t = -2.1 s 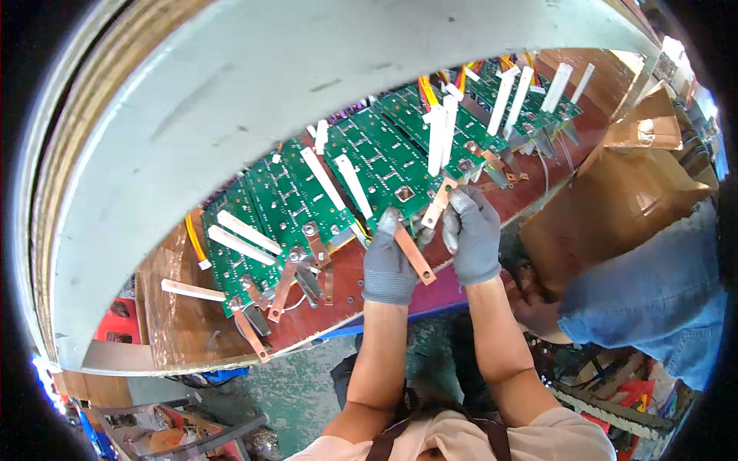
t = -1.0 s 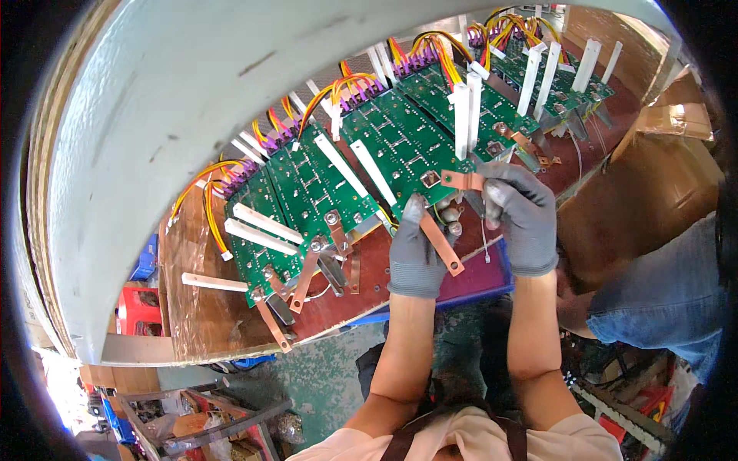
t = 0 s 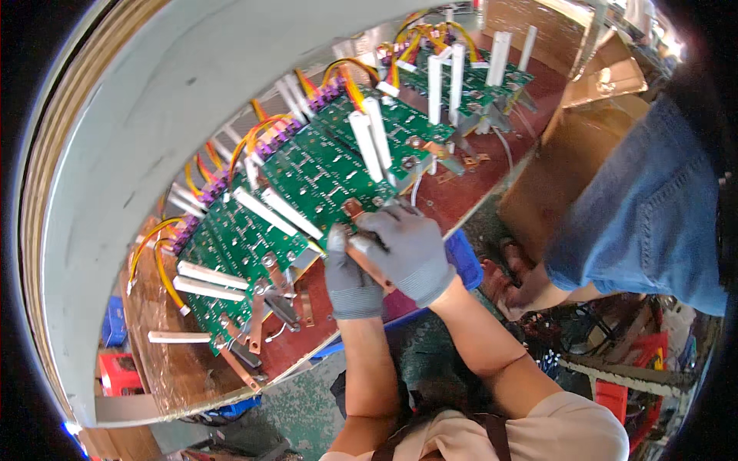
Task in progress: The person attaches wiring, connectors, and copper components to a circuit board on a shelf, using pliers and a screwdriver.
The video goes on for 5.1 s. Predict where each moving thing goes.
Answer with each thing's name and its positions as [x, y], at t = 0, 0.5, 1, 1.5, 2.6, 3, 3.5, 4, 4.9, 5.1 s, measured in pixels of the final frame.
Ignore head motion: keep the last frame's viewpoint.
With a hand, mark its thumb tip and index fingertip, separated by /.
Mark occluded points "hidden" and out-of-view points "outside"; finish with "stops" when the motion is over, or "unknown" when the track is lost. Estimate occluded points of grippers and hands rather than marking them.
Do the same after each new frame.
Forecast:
left hand: [335, 230]/[350, 214] [346, 226]/[356, 216] [359, 221]/[356, 217] [363, 211]/[356, 208] [370, 206]/[364, 202] [375, 207]/[371, 204] [365, 212]/[359, 205] [356, 220]/[355, 213] stops
right hand: [365, 240]/[368, 226] [380, 238]/[367, 225] [462, 216]/[447, 201] unknown

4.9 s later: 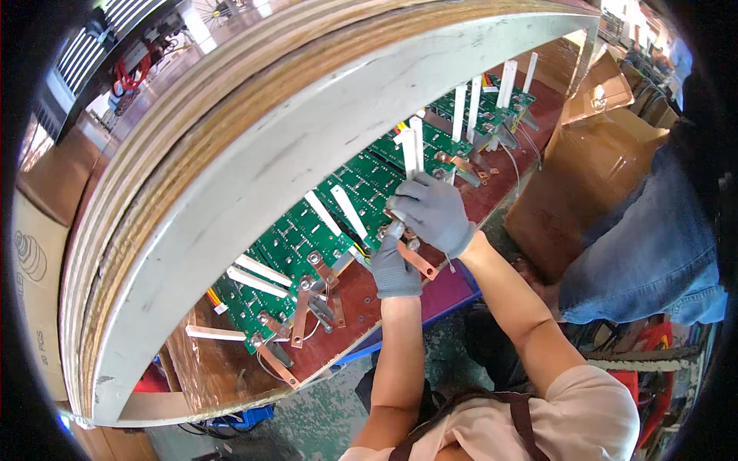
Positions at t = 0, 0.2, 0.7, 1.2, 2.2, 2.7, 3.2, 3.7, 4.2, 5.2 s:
right hand: [400, 212]/[395, 203] [398, 209]/[393, 203] [482, 186]/[475, 180] [491, 196]/[492, 189] [525, 150]/[527, 150] [528, 158]/[528, 159] [402, 208]/[396, 198] [397, 207]/[394, 203] [400, 203]/[396, 197] [393, 205]/[392, 190]

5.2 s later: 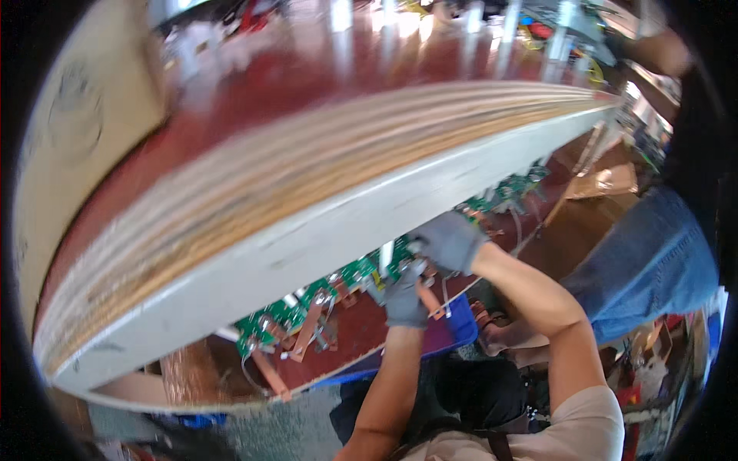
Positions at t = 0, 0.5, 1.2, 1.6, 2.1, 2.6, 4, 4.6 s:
left hand: [416, 263]/[406, 252] [403, 266]/[404, 259] [409, 265]/[401, 257] [412, 263]/[405, 256] [413, 264]/[405, 257] [415, 265]/[409, 256] [456, 351]/[461, 345] [345, 351]/[335, 340]
right hand: [412, 247]/[414, 234] [412, 256]/[412, 243] [414, 251]/[414, 242] [429, 257]/[418, 248] [432, 247]/[416, 234] [435, 254]/[421, 243] [449, 279]/[451, 271] [450, 272]/[453, 268]

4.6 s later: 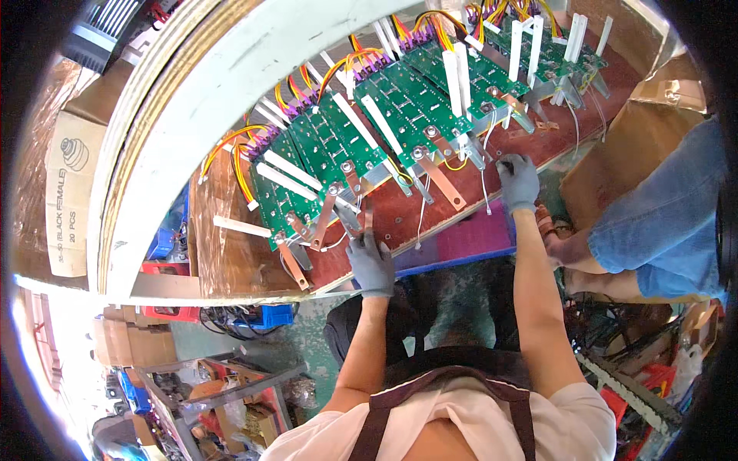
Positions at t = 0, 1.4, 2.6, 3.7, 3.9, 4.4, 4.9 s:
long flat copper strip: [368, 221] [370, 216] [384, 220] [383, 219] [380, 221] [422, 269] [502, 219]
left hand: [383, 243]/[373, 230] [366, 231]/[362, 230] [379, 235]/[371, 236] [381, 235]/[371, 237] [381, 237]/[373, 233] [416, 291]/[415, 276] [492, 259]/[493, 241]
right hand: [502, 165]/[507, 160] [476, 158]/[472, 146] [525, 150]/[528, 141] [522, 147]/[525, 141] [521, 148]/[525, 144] [521, 140]/[527, 141] [508, 136]/[502, 129]

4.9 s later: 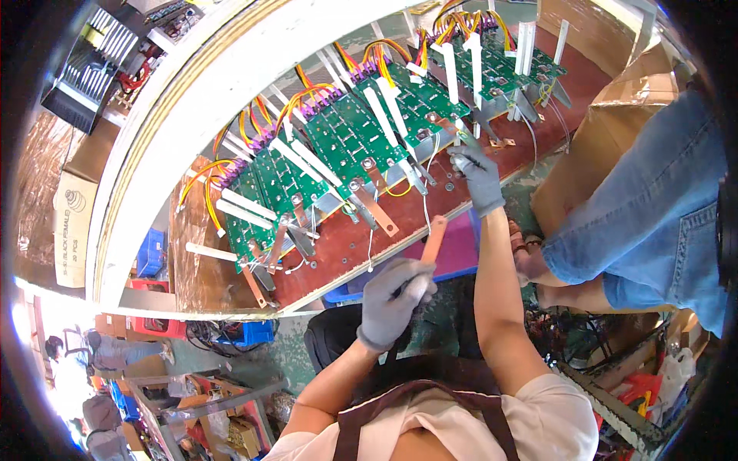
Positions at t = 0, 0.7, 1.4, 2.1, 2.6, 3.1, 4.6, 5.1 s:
long flat copper strip: [432, 244] [462, 182] [478, 190] [475, 174] [482, 170] [490, 164] [436, 162] [440, 162]
left hand: [426, 282]/[428, 265] [455, 205]/[456, 188] [460, 199]/[468, 195] [456, 177]/[458, 176] [442, 167]/[445, 168] [425, 145]/[427, 146] [418, 150]/[424, 143] [425, 144]/[422, 146]
right hand: [458, 159]/[452, 152] [463, 196]/[460, 150] [478, 201]/[466, 189] [474, 187]/[468, 170] [474, 174]/[465, 153] [475, 159]/[476, 142] [443, 168]/[435, 150] [475, 184]/[473, 175]

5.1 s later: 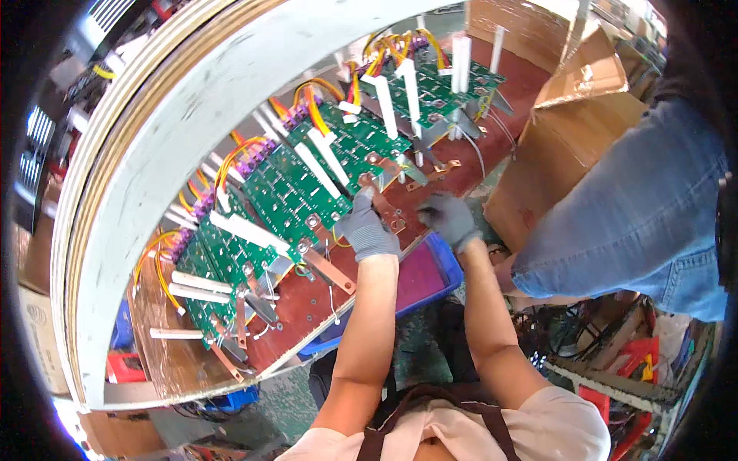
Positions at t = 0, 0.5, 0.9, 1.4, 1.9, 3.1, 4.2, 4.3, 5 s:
right hand: [422, 215]/[417, 207] [393, 226]/[396, 219] [402, 203]/[404, 195] [361, 178]/[362, 176] [364, 182]/[366, 175] [450, 135]/[451, 124] [368, 177]/[369, 171] stops

